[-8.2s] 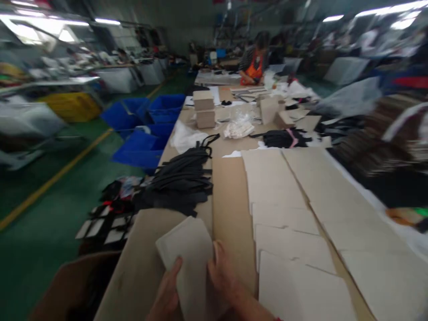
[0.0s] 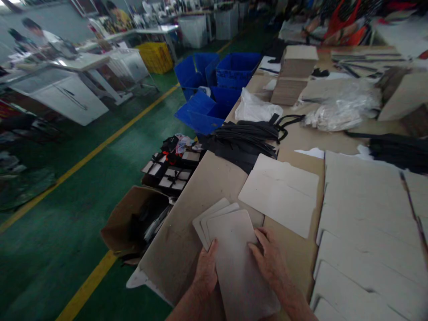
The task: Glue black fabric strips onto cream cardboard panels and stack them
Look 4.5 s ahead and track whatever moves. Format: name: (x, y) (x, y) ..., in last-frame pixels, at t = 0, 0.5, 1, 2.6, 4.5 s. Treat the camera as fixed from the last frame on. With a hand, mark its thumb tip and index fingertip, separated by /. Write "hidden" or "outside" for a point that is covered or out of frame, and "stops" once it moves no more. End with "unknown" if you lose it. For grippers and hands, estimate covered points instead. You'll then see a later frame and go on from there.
stack of cream cardboard panels: (234, 259) (217, 260) (201, 262) (196, 258) (175, 274)
cream cardboard panel: (242, 263) (259, 237) (265, 223) (264, 220) (266, 213)
right hand: (252, 245)/(251, 234) (264, 209)/(258, 210) (264, 201)/(259, 195) (274, 207)/(272, 209) (256, 228)/(252, 227)

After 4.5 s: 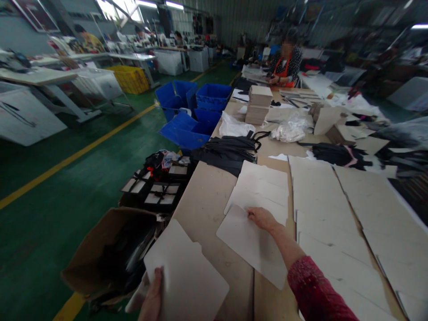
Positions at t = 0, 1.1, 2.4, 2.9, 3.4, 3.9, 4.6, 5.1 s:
stack of cream cardboard panels: (186, 275) (240, 281) (241, 267) (244, 255) (234, 255) (233, 256) (239, 270) (239, 272)
cream cardboard panel: (253, 244) (249, 240) (250, 230) (250, 230) (246, 232) (245, 231) (250, 234) (246, 233)
left hand: (162, 268)/(169, 272) (218, 283)/(214, 286) (248, 277)/(254, 261) (245, 272)/(251, 261) (245, 269)/(251, 261) (247, 274)/(250, 262) (240, 278)/(254, 261) (241, 281)/(253, 263)
right hand: (251, 217)/(247, 218) (277, 276)/(271, 264) (260, 276)/(261, 260) (265, 259)/(261, 245) (258, 208)/(257, 198) (256, 208)/(257, 198) (272, 224)/(267, 216) (255, 230)/(251, 219)

